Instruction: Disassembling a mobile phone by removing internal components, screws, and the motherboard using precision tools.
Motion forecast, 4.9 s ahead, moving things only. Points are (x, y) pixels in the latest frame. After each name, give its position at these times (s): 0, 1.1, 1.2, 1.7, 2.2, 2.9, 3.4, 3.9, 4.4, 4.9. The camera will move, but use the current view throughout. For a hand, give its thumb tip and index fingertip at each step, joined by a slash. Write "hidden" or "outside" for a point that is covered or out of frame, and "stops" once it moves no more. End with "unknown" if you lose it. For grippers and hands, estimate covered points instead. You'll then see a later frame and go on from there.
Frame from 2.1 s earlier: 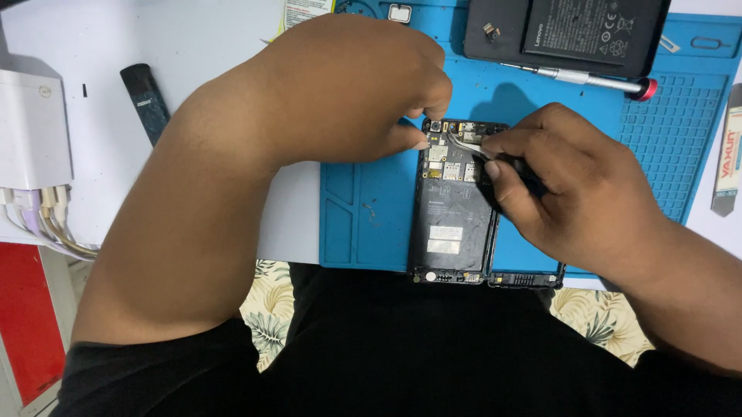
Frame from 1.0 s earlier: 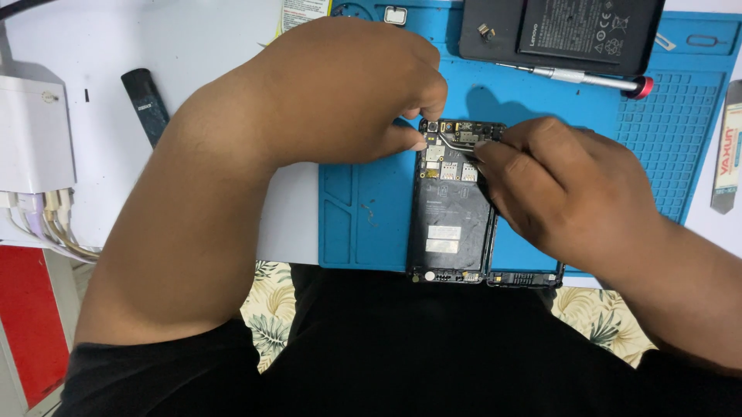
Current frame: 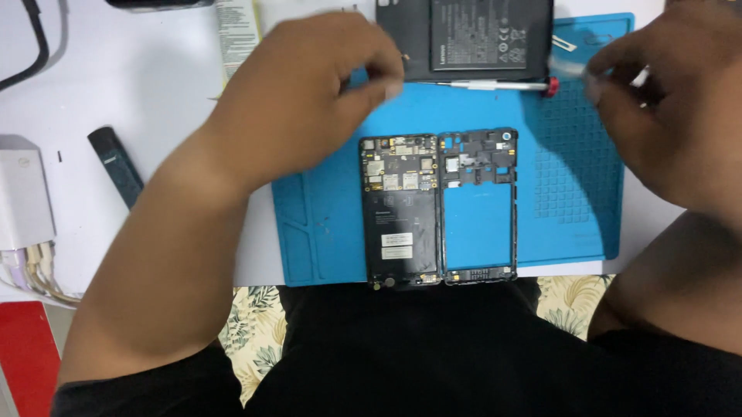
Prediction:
curved metal tweezers: (620, 76) hidden hidden hidden hidden hidden (527, 96) stops
silver screwdriver with red cap: (493, 85) (484, 113) (479, 112) (515, 111) (529, 101) (474, 144) (474, 144) (464, 153) (448, 150) hidden
left hand: (393, 79)/(393, 86) (389, 144)/(371, 133) (389, 155)/(366, 140) (411, 149)/(406, 109) (409, 127)/(382, 134) (375, 151)/(324, 170) (372, 152)/(343, 170) (368, 151)/(327, 167) (360, 151)/(334, 171) (368, 156)/(375, 166)
right hand: (593, 77)/(598, 64) (501, 125)/(511, 106) (497, 117)/(511, 107) (545, 116)/(544, 96) (580, 89)/(558, 77) (484, 159)/(510, 93) (483, 157)/(504, 102) (467, 169)/(472, 122) (441, 166)/(460, 126) (477, 150)/(441, 146)

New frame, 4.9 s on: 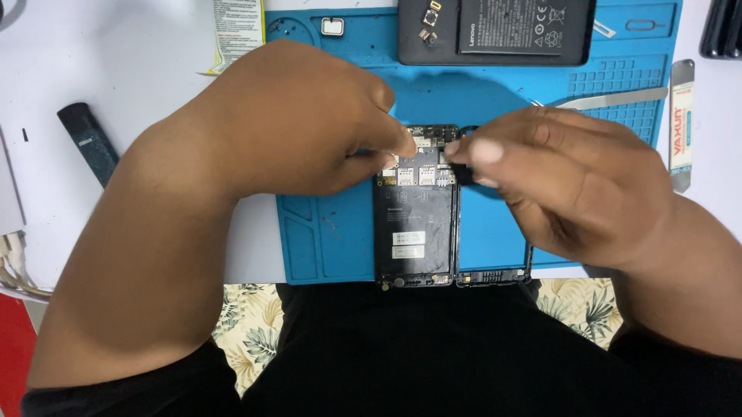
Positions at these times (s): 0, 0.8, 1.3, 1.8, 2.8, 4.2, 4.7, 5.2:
silver screwdriver with red cap: hidden hidden hidden (497, 158) (493, 174) (642, 52) (655, 53) (651, 53)
left hand: (384, 150)/(390, 160) (385, 152)/(405, 154) (385, 151)/(403, 155) (388, 150)/(380, 161) (394, 152)/(371, 159) (465, 125)/(432, 164) (477, 131)/(446, 159) (412, 22)/(441, 40)
right hand: (514, 151)/(482, 147) (502, 151)/(462, 176) (515, 145)/(473, 147) (474, 194)/(483, 175) (494, 189)/(484, 199) (702, 47)/(656, 18) (691, 37)/(680, 22) (695, 42)/(653, 26)

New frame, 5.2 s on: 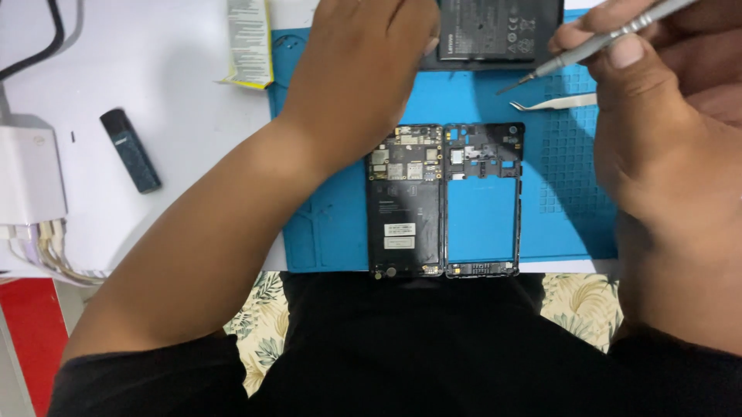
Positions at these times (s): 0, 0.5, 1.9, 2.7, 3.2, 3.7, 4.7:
silver screwdriver with red cap: (586, 49) (562, 55) (382, 129) hidden hidden hidden hidden
left hand: (389, 33)/(412, 46) (362, 112)/(363, 116) (351, 138)/(331, 132) (351, 124)/(327, 126) (346, 126)/(349, 133) (354, 130)/(354, 123) (353, 125)/(343, 133)
right hand: (615, 36)/(588, 27) (580, 50)/(569, 33) (386, 144)/(382, 79) (355, 148)/(329, 126) (348, 144)/(335, 140) (362, 132)/(326, 131) (360, 145)/(348, 128)

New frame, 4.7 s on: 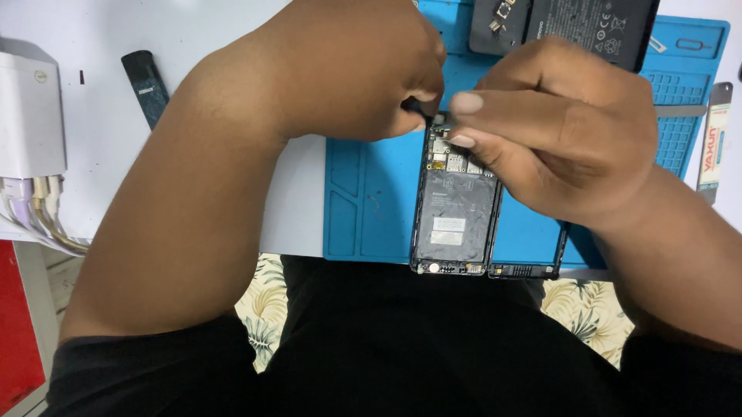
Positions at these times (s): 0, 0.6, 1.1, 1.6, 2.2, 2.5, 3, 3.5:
left hand: (420, 108)/(403, 116) (412, 105)/(398, 111) (416, 110)/(420, 112) (408, 115)/(417, 108) (405, 107)/(422, 112) (411, 105)/(424, 104) (412, 106)/(417, 106) (409, 114)/(422, 112)
right hand: (460, 132)/(464, 112) (455, 156)/(456, 129) (470, 137)/(448, 113) (474, 168)/(523, 155) (505, 134)/(538, 147) (508, 120)/(507, 122) (517, 140)/(533, 147) (466, 132)/(547, 122)

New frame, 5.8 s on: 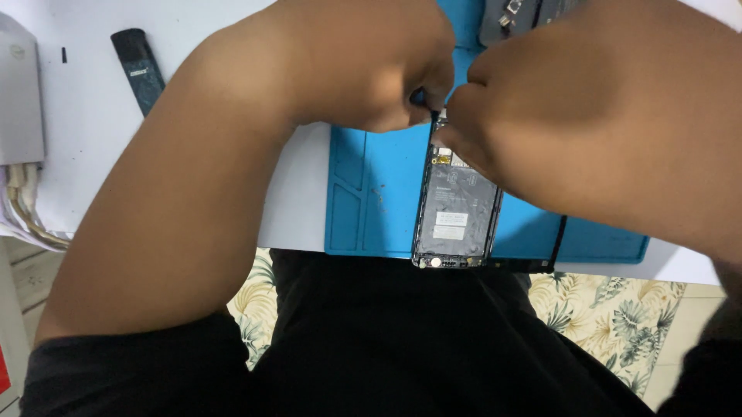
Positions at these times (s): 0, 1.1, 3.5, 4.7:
silver screwdriver with red cap: hidden (540, 94) (654, 184) (606, 166)
opened phone body with motherboard: (460, 189) (476, 190) (533, 115) (504, 154)
left hand: (419, 102)/(399, 106) (456, 267)/(438, 245) outside/(635, 22) (535, 5)/(566, 104)
right hand: (518, 103)/(556, 124) (536, 118)/(536, 104) (680, 218)/(681, 204) (637, 204)/(616, 157)

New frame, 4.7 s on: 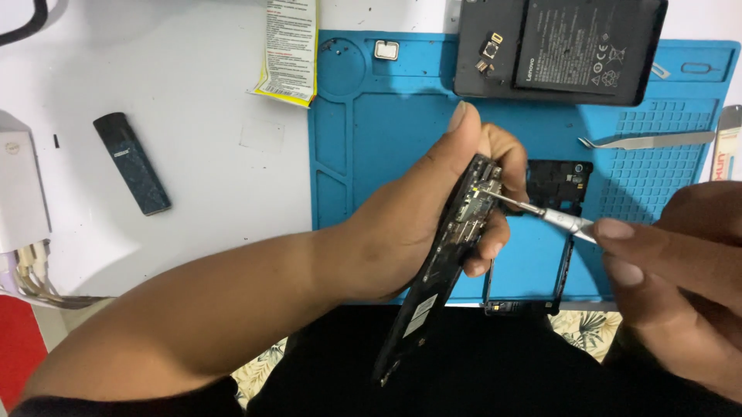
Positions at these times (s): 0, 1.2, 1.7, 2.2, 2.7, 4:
silver screwdriver with red cap: (583, 228) (561, 252) (547, 259) (549, 262) (534, 255) (576, 275)
opened phone body with motherboard: (449, 255) (449, 270) (437, 298) (427, 309) (426, 305) (432, 309)
left hand: (463, 113)/(516, 195) (486, 147)/(490, 216) (479, 160)/(473, 223) (477, 161)/(470, 223) (475, 160)/(470, 220) (485, 164)/(480, 229)
right hand: (617, 271)/(592, 221) (608, 303)/(570, 231) (596, 323)/(555, 247) (583, 341)/(543, 274) (578, 325)/(542, 253) (577, 329)/(538, 277)

